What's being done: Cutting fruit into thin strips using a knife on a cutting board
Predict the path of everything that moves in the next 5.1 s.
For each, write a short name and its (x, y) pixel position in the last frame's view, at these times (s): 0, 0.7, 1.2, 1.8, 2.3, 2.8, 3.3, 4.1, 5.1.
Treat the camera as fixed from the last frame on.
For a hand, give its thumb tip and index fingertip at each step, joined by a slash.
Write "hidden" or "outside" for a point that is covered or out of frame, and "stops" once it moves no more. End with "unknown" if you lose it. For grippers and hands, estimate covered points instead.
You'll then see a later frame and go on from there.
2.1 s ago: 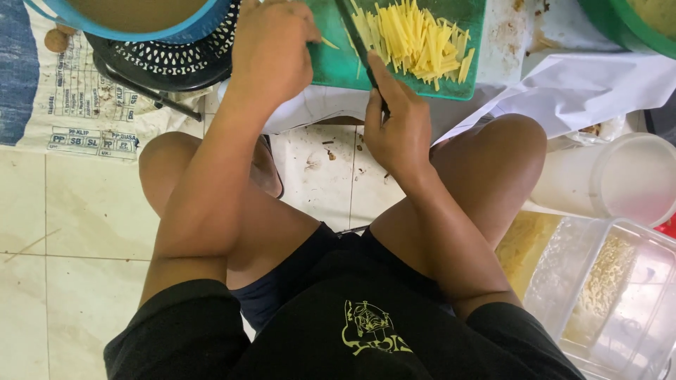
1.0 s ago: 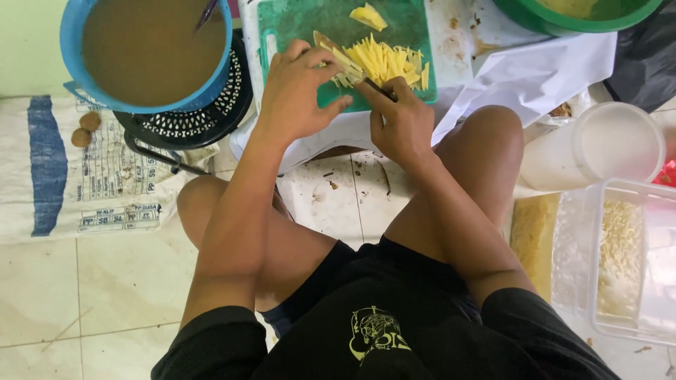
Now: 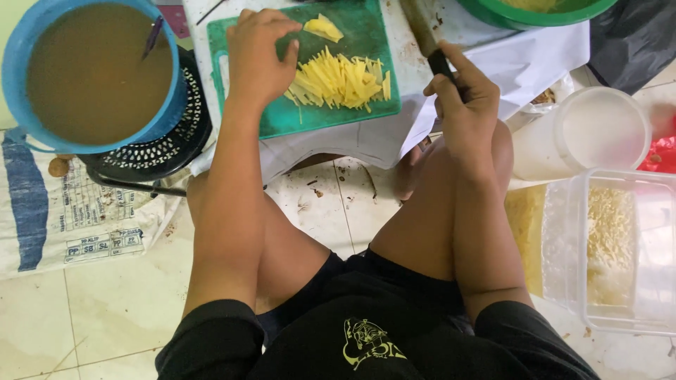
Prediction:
black-handled knife: (430, 46) (416, 61) (315, 102) (286, 114) (274, 115) (275, 117) (274, 120) (279, 112) (269, 112)
yellow fruit slice: (326, 26) (297, 25) (266, 64) (232, 104) (238, 103) (239, 103) (236, 101) (237, 101) (230, 101)
left hand: (292, 46)/(299, 30) (290, 18)/(288, 11) (236, 94)/(238, 90) (244, 108)/(250, 109) (250, 98)/(252, 100) (249, 100)/(253, 99) (244, 102)/(247, 102) (247, 101)/(250, 102) (240, 102)/(237, 103)
right hand: (441, 83)/(444, 45) (425, 99)/(429, 58) (338, 132)/(328, 103) (308, 147)/(295, 112) (299, 152)/(281, 117) (300, 155)/(282, 121) (299, 162)/(278, 125) (303, 149)/(283, 115) (294, 149)/(275, 116)

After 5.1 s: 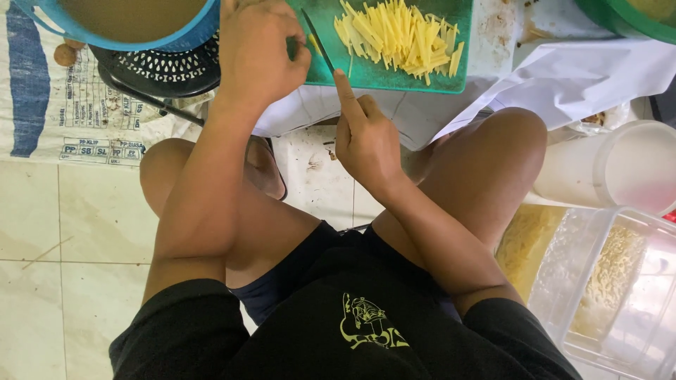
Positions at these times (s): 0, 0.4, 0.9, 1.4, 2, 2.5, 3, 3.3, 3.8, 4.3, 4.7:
black-handled knife: (332, 68) (321, 55) (331, 67) (362, 61) (394, 65) (466, 42) (478, 45) (458, 48) (353, 75) (338, 73) (341, 77)
yellow fruit slice: hidden hidden hidden hidden hidden outside outside outside (315, 51) (311, 55) (316, 51)
left hand: (301, 49)/(298, 50) (300, 50)/(301, 49) (280, 33)/(286, 32) (344, 68)/(347, 48) (339, 14)/outside unknown
right hand: (348, 115)/(339, 73) (339, 103)/(331, 59) (350, 111)/(339, 71) (376, 98)/(359, 65) (408, 102)/(407, 62) (468, 84)/(485, 41) (478, 87)/(496, 45) (460, 88)/(474, 47) (369, 112)/(366, 73) (358, 110)/(346, 74) (357, 122)/(351, 81)

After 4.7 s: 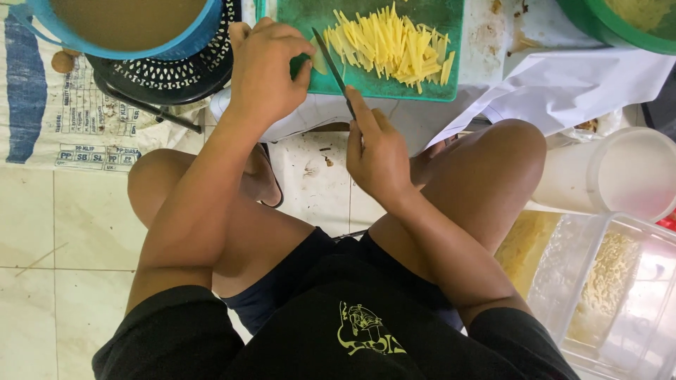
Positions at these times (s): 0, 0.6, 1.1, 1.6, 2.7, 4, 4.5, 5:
black-handled knife: (341, 84) (336, 84) (323, 69) (338, 69) (330, 77) (331, 80) (418, 57) (460, 55)
left hand: (303, 65)/(311, 62) (304, 66)/(311, 69) (305, 63)/(309, 66) (302, 65)/(308, 66) (294, 62)/(297, 67) (280, 36)/(289, 31) (341, 14)/outside outside
right hand: (357, 129)/(351, 89) (350, 132)/(344, 89) (341, 119)/(331, 75) (352, 119)/(347, 77) (347, 126)/(340, 83) (355, 122)/(342, 82) (424, 96)/(430, 55) (461, 92)/(477, 52)

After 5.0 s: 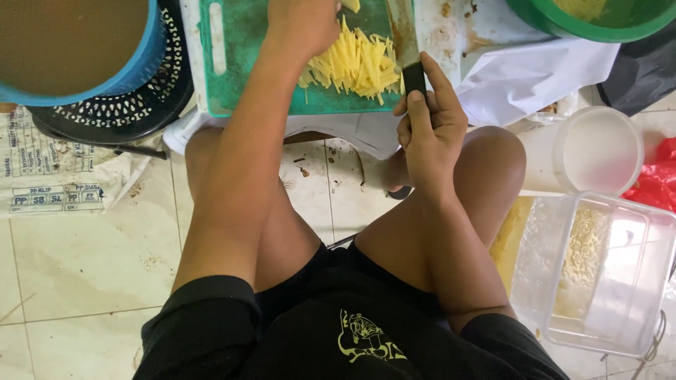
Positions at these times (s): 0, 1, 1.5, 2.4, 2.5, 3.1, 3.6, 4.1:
black-handled knife: (410, 60) (337, 85) (317, 81) (295, 92) (294, 92) (293, 75) (289, 87) (286, 73)
yellow fruit slice: (350, 4) (301, 46) (273, 70) stops
right hand: (415, 96)/(426, 57) (356, 121)/(350, 82) (339, 117)/(325, 81) (317, 133)/(300, 95) (317, 134)/(299, 95) (317, 119)/(298, 80) (315, 131)/(296, 92) (310, 117)/(293, 77)

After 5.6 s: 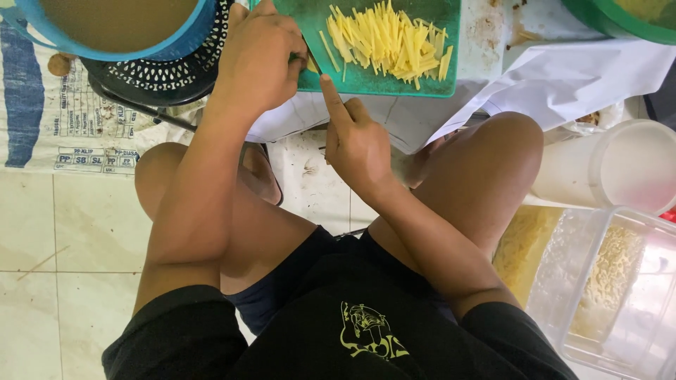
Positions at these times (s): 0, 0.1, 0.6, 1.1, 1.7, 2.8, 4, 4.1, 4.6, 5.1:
black-handled knife: (320, 73) (320, 74) (309, 55) (316, 73) (314, 56) (317, 71) (316, 74) (315, 73) (322, 64) (327, 68)
left hand: (291, 58)/(299, 61) (291, 57)/(299, 61) (288, 57)/(295, 61) (290, 57)/(298, 62) (291, 55)/(296, 60) (289, 59)/(293, 62) (273, 54)/(276, 59) (273, 53)/(276, 59) (285, 55)/(288, 59) (256, 42)/(263, 31)
right hand: (338, 119)/(328, 78) (338, 120)/(327, 77) (330, 105)/(317, 59) (336, 119)/(324, 78) (333, 103)/(322, 58) (336, 122)/(321, 77) (336, 120)/(324, 80) (334, 119)/(322, 79) (338, 107)/(328, 67) (347, 109)/(335, 70)

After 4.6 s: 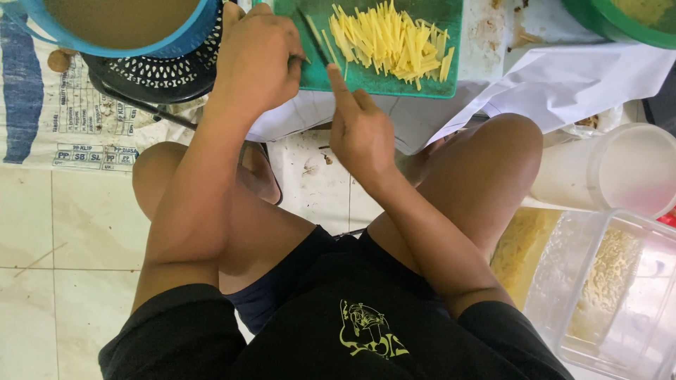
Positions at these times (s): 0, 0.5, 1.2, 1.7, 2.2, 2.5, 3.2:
black-handled knife: (326, 63) (332, 68) (367, 58) (361, 72) (480, 43) (466, 51) (472, 47)
green cutting board: (359, 33) (359, 33) (359, 33) (359, 33) (359, 33) (359, 33) (376, 26)
pile of yellow fruit strips: (391, 43) (391, 43) (401, 46) (394, 46) (393, 45) (393, 45) (404, 45)
left hand: (290, 54)/(293, 58) (262, 41)/(269, 30) (350, 76)/(351, 40) (360, 82)/(368, 34) (302, 40)/outside (322, 53)/(283, 7) (289, 29)/(275, 7)
right hand: (342, 106)/(333, 66) (351, 108)/(339, 70) (387, 95)/(377, 66) (369, 99)/(370, 71) (483, 77)/(480, 59) (472, 85)/(475, 64) (471, 85)/(484, 62)

